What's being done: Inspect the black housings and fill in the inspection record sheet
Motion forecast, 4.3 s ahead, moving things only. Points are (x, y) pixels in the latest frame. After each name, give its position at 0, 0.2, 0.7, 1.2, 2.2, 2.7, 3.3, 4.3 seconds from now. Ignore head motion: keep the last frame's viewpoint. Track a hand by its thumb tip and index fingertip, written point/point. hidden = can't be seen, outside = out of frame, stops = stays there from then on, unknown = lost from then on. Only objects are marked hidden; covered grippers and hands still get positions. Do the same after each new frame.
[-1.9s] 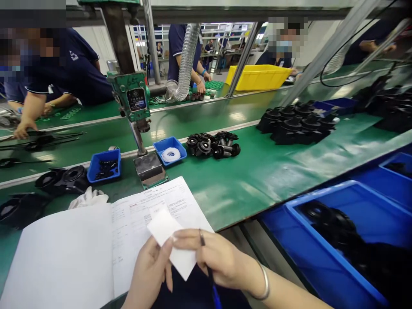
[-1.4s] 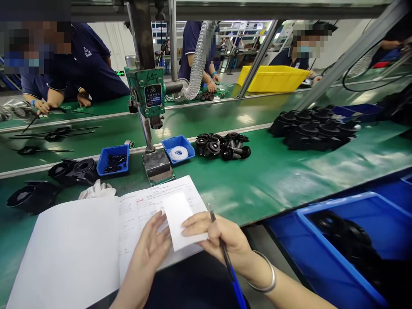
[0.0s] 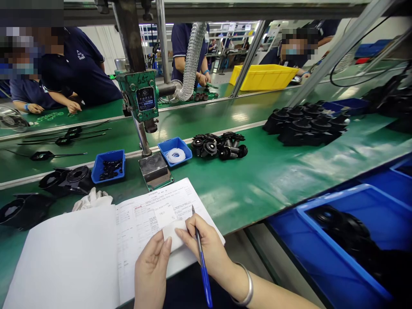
blue ballpoint pen: (202, 257) (201, 256) (197, 242) (196, 245) (198, 255) (203, 252) (196, 246) (198, 244)
left hand: (171, 236)/(168, 227) (171, 235)/(167, 227) (168, 233)/(164, 227) (168, 231)/(162, 224) (182, 242)/(173, 223) (171, 247)/(163, 228) (170, 240)/(163, 228) (171, 250)/(164, 230)
right hand: (180, 229)/(195, 237) (180, 229)/(195, 237) (181, 227)/(192, 226) (181, 225)/(191, 230) (181, 232)/(193, 243) (186, 227)/(199, 240) (174, 243)/(190, 230) (183, 239)/(197, 232)

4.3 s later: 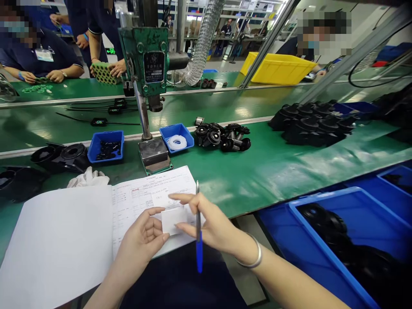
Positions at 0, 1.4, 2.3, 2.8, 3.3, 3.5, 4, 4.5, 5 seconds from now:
blue ballpoint pen: (198, 227) (189, 240) (203, 235) (197, 249) (195, 249) (195, 231) (200, 242) (200, 210) (191, 228)
white paper slip: (174, 221) (174, 223) (174, 249) (174, 266) (171, 256) (171, 247) (178, 229) (181, 199) (172, 228)
blank white paper piece: hidden hidden hidden hidden hidden hidden (155, 241) (133, 211) (135, 209)
left hand: (169, 231)/(162, 212) (163, 230)/(158, 212) (165, 236)/(165, 245) (168, 237)/(163, 252) (166, 230)/(162, 246) (159, 224)/(157, 240) (155, 216)/(154, 231) (125, 203)/(125, 204) (174, 247)/(178, 225)
right hand: (183, 222)/(198, 216) (178, 228)/(182, 238) (177, 231)/(192, 220) (173, 254)/(185, 234) (170, 239)/(184, 233) (171, 232)/(185, 222) (178, 219)/(192, 227) (183, 196)/(197, 199) (182, 214)/(190, 216)

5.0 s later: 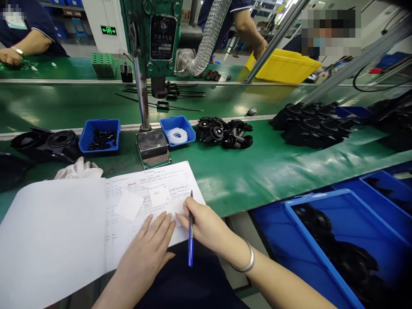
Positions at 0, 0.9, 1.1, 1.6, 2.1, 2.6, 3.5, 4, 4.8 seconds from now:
blue ballpoint pen: (191, 228) (191, 207) (188, 208) (188, 206) (192, 208) (190, 207) (191, 207) (192, 207) (195, 207)
left hand: (172, 246)/(176, 223) (160, 238)/(169, 217) (161, 236)/(169, 215) (159, 235)/(169, 216) (159, 234)/(169, 215) (160, 233)/(169, 215) stops
right hand: (182, 213)/(191, 215) (168, 201)/(173, 204) (167, 202)/(172, 204) (168, 201)/(173, 202) (170, 200)/(175, 202) (170, 200)/(174, 201) (171, 199)/(176, 200) (172, 199)/(177, 200) (175, 199)/(179, 201)

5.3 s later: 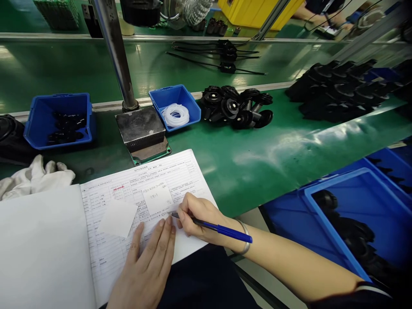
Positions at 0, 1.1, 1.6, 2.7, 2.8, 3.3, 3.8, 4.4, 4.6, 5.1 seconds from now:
blue ballpoint pen: (211, 227) (214, 221) (214, 222) (215, 223) (215, 224) (216, 224) stops
right hand: (180, 214)/(187, 216) (182, 210)/(189, 211) (183, 210)/(190, 212) (184, 211)/(190, 213) (184, 211)/(190, 213) (186, 210)/(191, 212) (187, 210)/(192, 212) stops

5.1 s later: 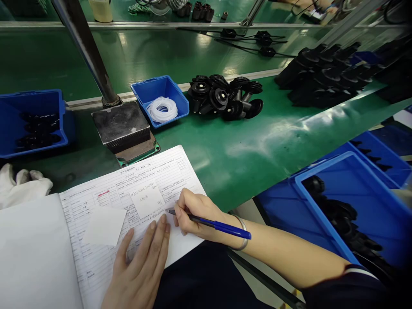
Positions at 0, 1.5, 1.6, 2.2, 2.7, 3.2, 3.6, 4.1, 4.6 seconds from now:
blue ballpoint pen: (209, 223) (213, 222) (214, 223) (213, 222) (215, 220) stops
left hand: (154, 264)/(169, 230) (163, 259)/(171, 233) (163, 258)/(171, 231) (161, 256)/(174, 228) stops

